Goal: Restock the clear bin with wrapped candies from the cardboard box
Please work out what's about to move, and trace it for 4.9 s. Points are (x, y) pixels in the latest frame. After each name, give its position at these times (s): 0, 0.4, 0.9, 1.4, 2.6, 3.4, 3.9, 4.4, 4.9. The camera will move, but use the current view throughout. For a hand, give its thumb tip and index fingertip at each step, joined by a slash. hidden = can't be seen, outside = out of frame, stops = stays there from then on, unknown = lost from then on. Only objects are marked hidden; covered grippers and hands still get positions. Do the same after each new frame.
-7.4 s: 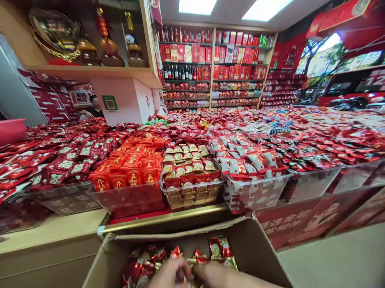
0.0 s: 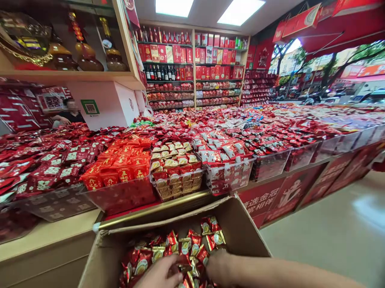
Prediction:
red and gold wrapped candy: hidden (189, 238) (183, 233) (190, 190) (169, 161) hidden hidden hidden hidden
left hand: (180, 271)/(186, 258) (192, 247)/(193, 237) (185, 238)/(193, 235) (180, 197)/(185, 195) (167, 165)/(166, 164) (165, 165)/(174, 164) (161, 165)/(161, 163) (160, 163)/(164, 162) (153, 200)/(156, 197)
right hand: (211, 281)/(212, 282) (193, 225)/(195, 226) (184, 240)/(183, 226) (198, 192)/(189, 184) (177, 162)/(174, 161) (188, 162)/(183, 157) (189, 161)/(185, 158) (180, 163)/(181, 163) (195, 268)/(183, 256)

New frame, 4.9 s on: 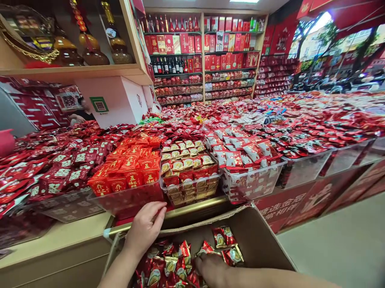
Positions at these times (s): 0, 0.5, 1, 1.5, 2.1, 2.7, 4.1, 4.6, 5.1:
red and gold wrapped candy: hidden hidden hidden hidden (190, 220) (186, 217) (179, 153) (169, 167) (168, 172)
left hand: (164, 210)/(167, 205) (169, 211)/(171, 207) (167, 212)/(171, 207) (170, 214)/(173, 210) (182, 216)/(183, 209) (183, 216)/(183, 203) unknown
right hand: (210, 283)/(197, 266) outside/(198, 275) (201, 270)/(198, 269) outside/(198, 285) (197, 206)/(201, 216) (195, 204)/(196, 214) (186, 150)/(180, 151) (172, 164)/(167, 167) (166, 166)/(166, 167)

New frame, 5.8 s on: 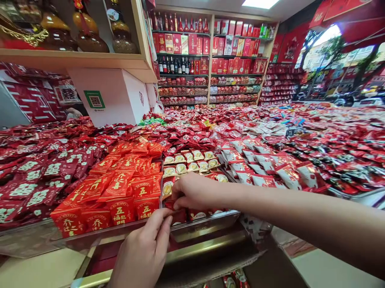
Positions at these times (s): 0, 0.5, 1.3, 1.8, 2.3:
red and gold wrapped candy: (174, 210) (176, 212) (181, 198) (184, 198) hidden
left hand: (170, 220)/(173, 216) (168, 220)/(170, 219) (181, 216)/(177, 224) (188, 214)/(184, 221) (184, 221)/(185, 215)
right hand: (179, 206)/(177, 205) (180, 197)/(176, 199) (185, 185)/(184, 187) (189, 187)/(184, 187) unknown

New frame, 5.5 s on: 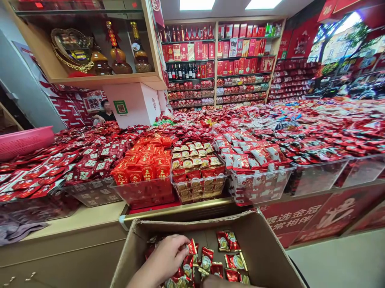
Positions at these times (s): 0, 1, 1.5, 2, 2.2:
red and gold wrapped candy: hidden (195, 241) (193, 233) stops
left hand: (188, 248)/(192, 247) (192, 235)/(190, 250) (191, 228)/(193, 236) (189, 224)/(193, 232) (189, 229)/(195, 234)
right hand: outside (197, 242)/(199, 248) (197, 237)/(194, 241) (197, 246)/(196, 235) (200, 236)/(200, 235)

